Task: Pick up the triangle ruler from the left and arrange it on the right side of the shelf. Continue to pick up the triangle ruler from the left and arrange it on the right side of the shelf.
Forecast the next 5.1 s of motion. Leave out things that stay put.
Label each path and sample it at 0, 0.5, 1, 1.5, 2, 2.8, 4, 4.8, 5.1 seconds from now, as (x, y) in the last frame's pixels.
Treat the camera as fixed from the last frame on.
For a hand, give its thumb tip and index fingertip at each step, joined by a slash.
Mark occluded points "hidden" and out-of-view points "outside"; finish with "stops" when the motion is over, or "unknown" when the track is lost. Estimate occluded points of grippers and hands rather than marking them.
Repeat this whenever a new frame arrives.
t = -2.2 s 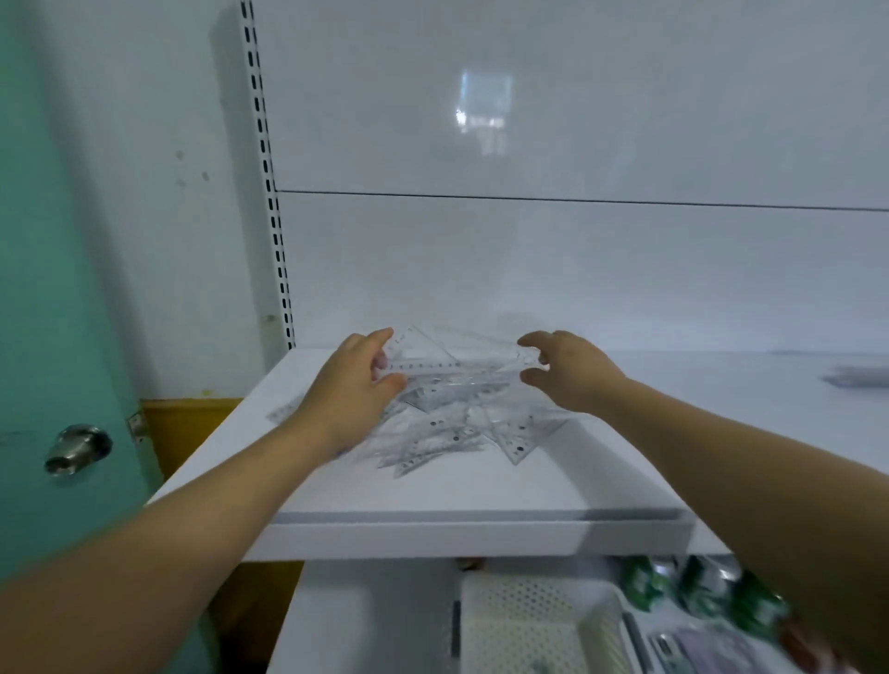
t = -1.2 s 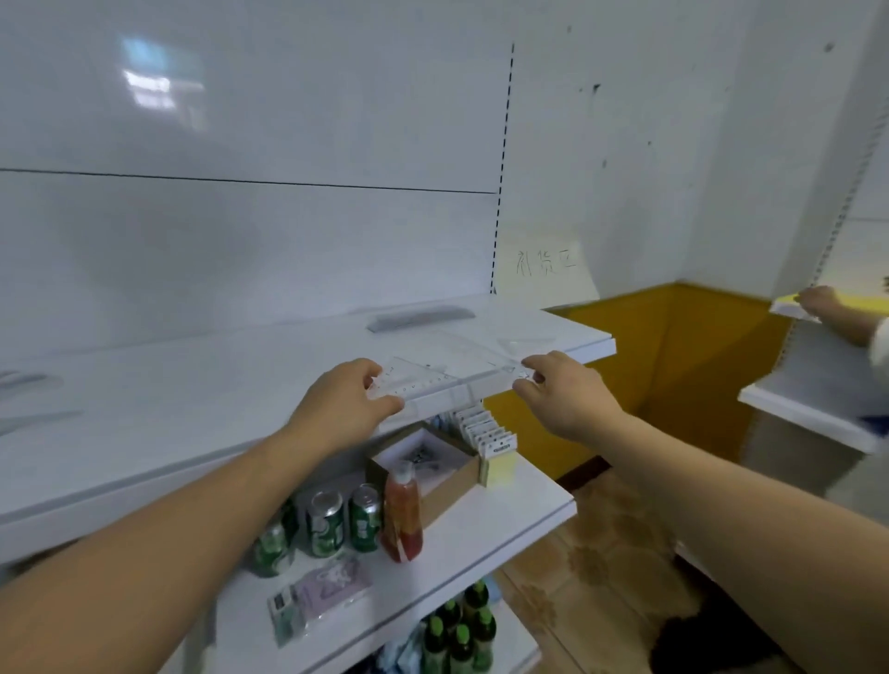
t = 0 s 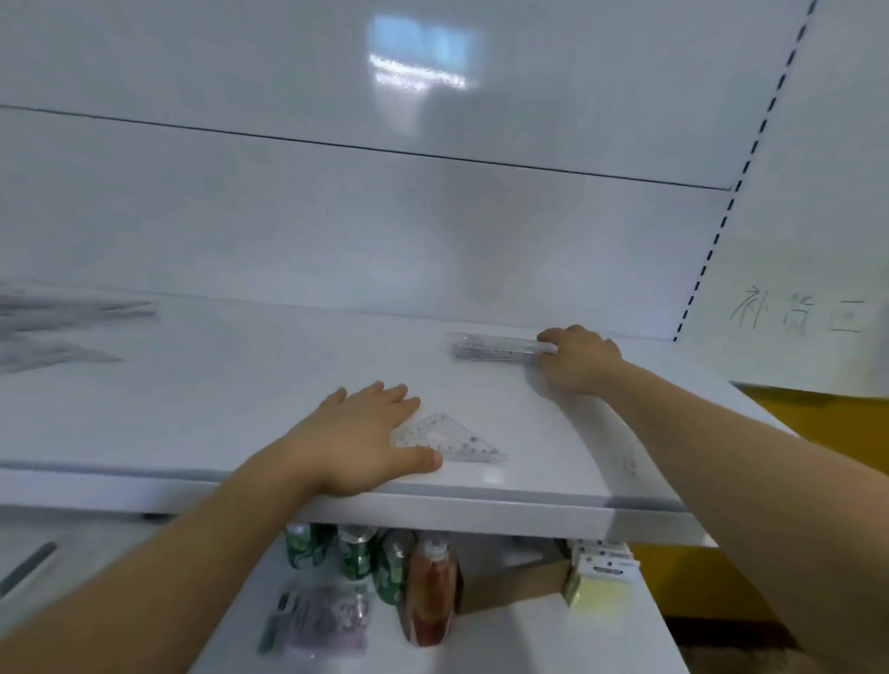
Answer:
clear straight ruler: (503, 347) (493, 366) hidden hidden hidden hidden hidden hidden hidden
clear triangle ruler: hidden hidden hidden hidden hidden outside (239, 364) (458, 379) (451, 386)
clear straight ruler: hidden hidden hidden hidden hidden outside (343, 356) (516, 368) (506, 354)
left hand: (438, 452)/(422, 389) (441, 456)/(421, 394) (373, 426)/(359, 372) outside outside outside (201, 385)/(227, 315) (440, 386)/(440, 351) (437, 397)/(434, 359)
right hand: (537, 360)/(537, 352) (518, 363)/(521, 345) (439, 356)/(455, 329) (27, 345)/(77, 310) outside/(36, 285) (16, 311)/(51, 291) (363, 397)/(406, 360) (554, 378)/(558, 355) (541, 359)/(540, 340)

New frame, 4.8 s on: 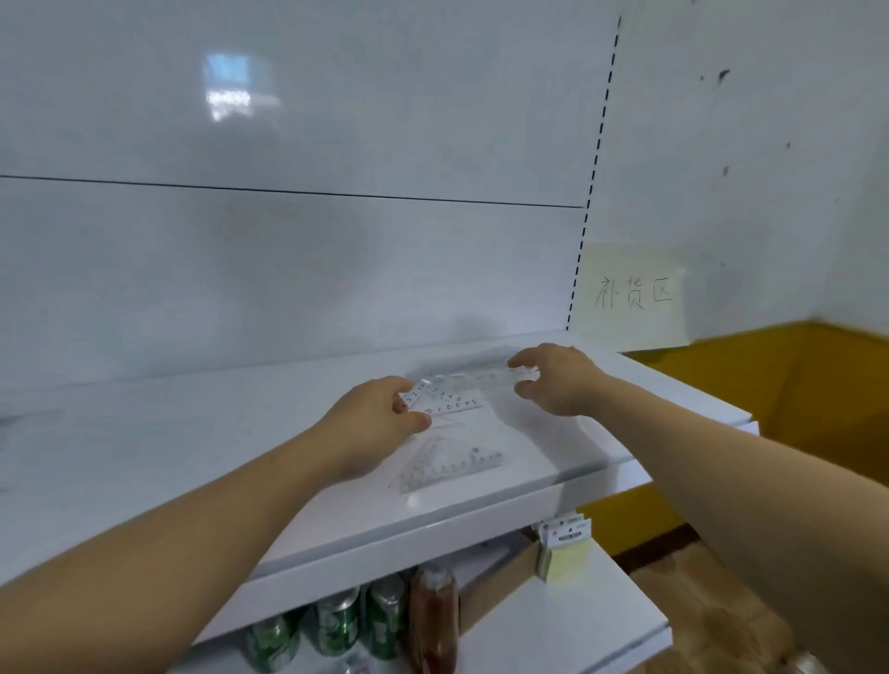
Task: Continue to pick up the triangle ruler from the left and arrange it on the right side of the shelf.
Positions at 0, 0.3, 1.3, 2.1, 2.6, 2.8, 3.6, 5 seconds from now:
clear triangle ruler: (438, 400) (434, 409) (450, 457) hidden hidden hidden hidden hidden
clear straight ruler: (479, 378) (459, 369) (474, 386) hidden hidden hidden hidden hidden
clear triangle ruler: hidden hidden hidden hidden hidden outside outside (447, 426)
clear straight ruler: hidden hidden hidden hidden outside outside outside (533, 400)
left hand: (429, 410)/(412, 378) (431, 421)/(409, 387) (419, 473)/(376, 434) outside outside outside outside (460, 467)/(427, 402)
right hand: (516, 378)/(509, 359) (493, 366)/(483, 349) (493, 406)/(482, 386) outside outside outside outside (586, 403)/(579, 374)

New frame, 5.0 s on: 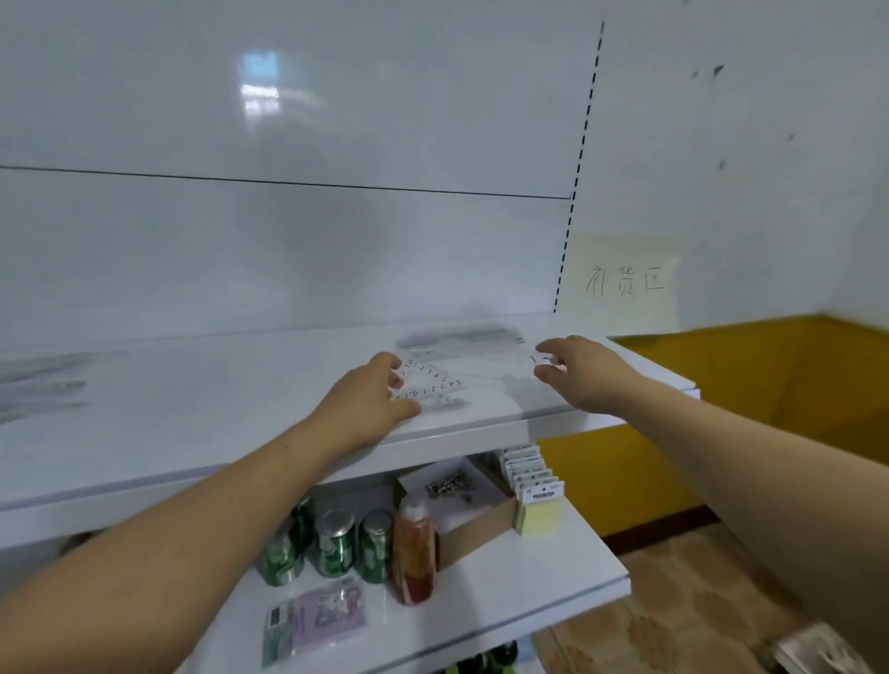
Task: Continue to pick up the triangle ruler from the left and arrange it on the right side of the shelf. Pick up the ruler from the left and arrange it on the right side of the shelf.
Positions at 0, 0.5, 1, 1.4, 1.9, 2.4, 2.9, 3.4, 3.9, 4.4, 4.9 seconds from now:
clear triangle ruler: (424, 381) (428, 398) (423, 406) (417, 406) hidden hidden hidden hidden hidden hidden hidden
clear straight ruler: (493, 360) (467, 347) (444, 351) hidden hidden hidden hidden hidden hidden hidden hidden
clear triangle ruler: hidden hidden hidden hidden hidden hidden outside outside outside outside (246, 399)
clear straight ruler: hidden hidden hidden hidden hidden hidden outside outside outside (57, 377) (322, 361)
left hand: (422, 404)/(401, 356) (435, 405)/(415, 380) (431, 399)/(417, 378) (337, 398)/(307, 383) outside outside outside outside outside outside (214, 416)/(232, 375)
right hand: (533, 361)/(535, 340) (500, 349)/(501, 335) (481, 343)/(473, 326) (397, 346)/(397, 323) (44, 414)/(69, 373) outside outside outside outside (81, 393)/(116, 362) (338, 378)/(358, 348)

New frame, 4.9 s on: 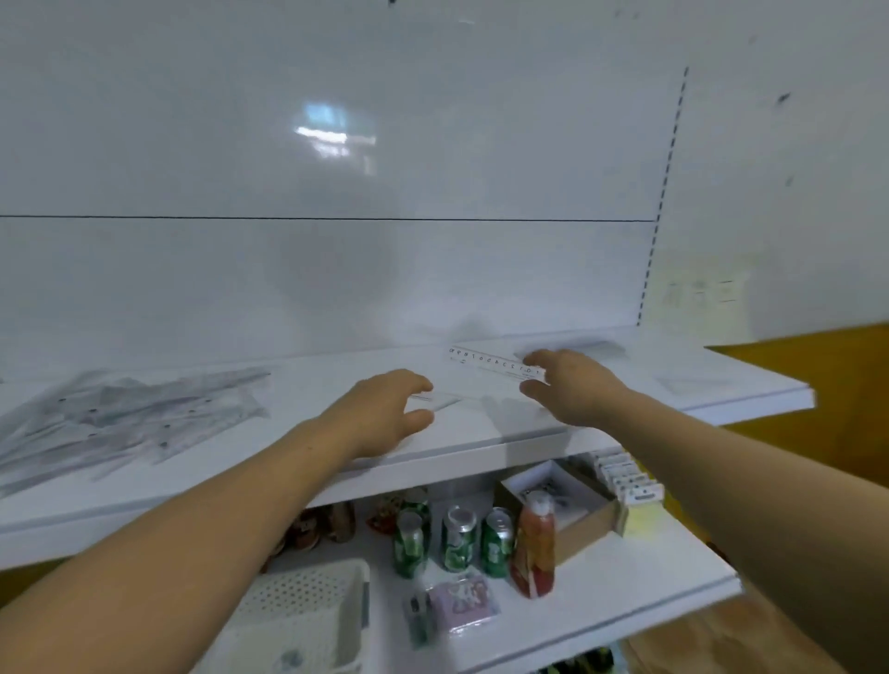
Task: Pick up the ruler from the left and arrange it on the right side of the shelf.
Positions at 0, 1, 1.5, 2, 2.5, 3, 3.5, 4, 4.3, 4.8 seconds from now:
clear triangle ruler: (428, 400) (540, 382) (553, 406) (546, 404) hidden hidden hidden hidden hidden hidden
clear straight ruler: (497, 366) (558, 348) (556, 360) hidden hidden hidden hidden hidden hidden hidden
clear straight ruler: hidden hidden hidden hidden hidden hidden hidden (76, 433) (55, 434) outside
clear straight ruler: hidden hidden hidden hidden hidden hidden (124, 368) (153, 403) (143, 406) (88, 407)
left hand: (434, 409)/(432, 378) (563, 383)/(546, 352) (590, 402)/(561, 380) (474, 410)/(438, 385) (158, 461)/(124, 434) (74, 436)/(35, 422) (72, 423)/(62, 428) outside/(34, 432) outside/(1, 443) outside
right hand: (519, 378)/(523, 355) (582, 346)/(575, 334) (581, 358)/(578, 358) (508, 353)/(496, 335) (260, 406)/(262, 379) (163, 394)/(171, 380) (154, 365)/(161, 346) (189, 403)/(204, 381) (182, 411)/(196, 391) (130, 410)/(141, 390)

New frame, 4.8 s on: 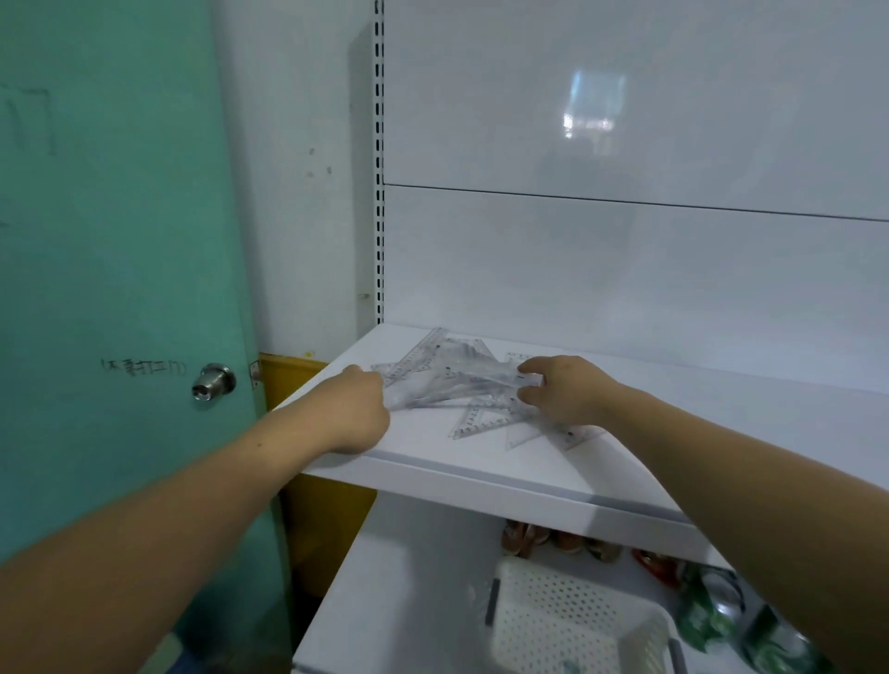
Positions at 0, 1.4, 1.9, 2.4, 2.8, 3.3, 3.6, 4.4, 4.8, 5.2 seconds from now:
clear straight ruler: (431, 392) outside outside outside outside outside hidden hidden hidden hidden
clear straight ruler: (483, 370) outside outside outside outside hidden hidden hidden hidden hidden
clear straight ruler: hidden hidden hidden hidden hidden hidden hidden hidden (500, 338) (531, 329)
left hand: (376, 400)/(377, 399) outside outside outside outside outside (848, 480)/(782, 433) (506, 396)/(478, 367) (490, 366)/(474, 350) (486, 346)/(472, 362)
right hand: (521, 383)/(518, 364) outside outside outside outside outside (874, 439)/(816, 400) (538, 369)/(528, 360) (529, 336)/(520, 337) (554, 346)/(557, 327)

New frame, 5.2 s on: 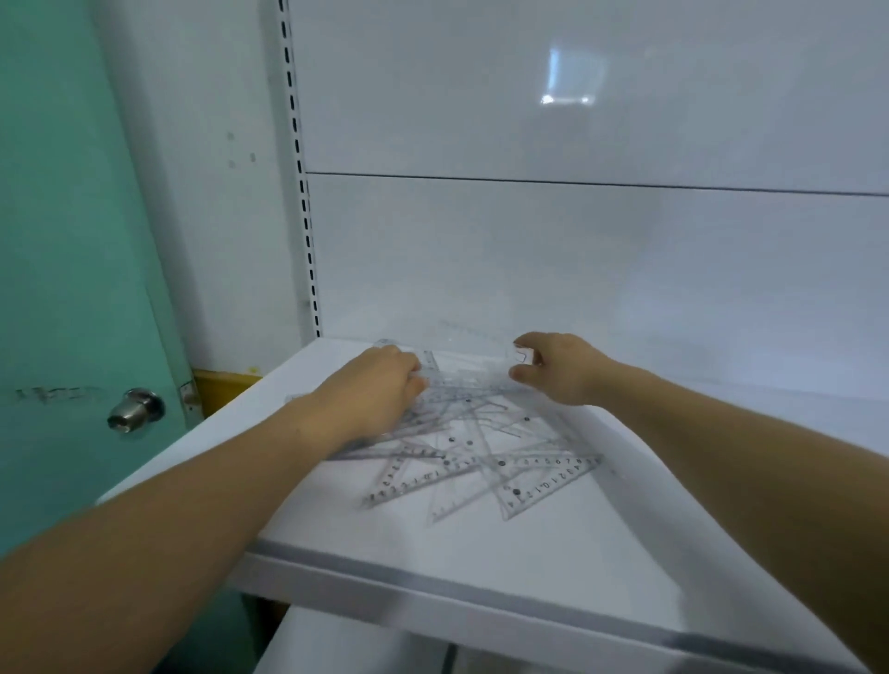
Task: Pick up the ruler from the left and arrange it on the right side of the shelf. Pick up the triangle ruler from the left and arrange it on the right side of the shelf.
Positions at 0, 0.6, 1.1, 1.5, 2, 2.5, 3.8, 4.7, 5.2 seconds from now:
clear straight ruler: (458, 385) (488, 394) (846, 444) outside outside outside hidden hidden hidden
clear straight ruler: (483, 343) (594, 373) outside outside outside outside hidden hidden hidden
clear straight ruler: hidden hidden hidden hidden hidden hidden hidden (424, 386) (494, 360)
clear triangle ruler: hidden hidden hidden hidden hidden hidden hidden (418, 410) (420, 381)
left hand: (422, 371)/(407, 390) (431, 410)/(422, 412) (782, 448)/(729, 408) outside outside outside (670, 500)/(611, 440) (418, 419)/(385, 374) (428, 401)/(410, 338)
right hand: (509, 365)/(517, 339) (628, 401)/(632, 383) outside outside outside outside (753, 434)/(710, 397) (465, 382)/(461, 371) (530, 365)/(539, 351)

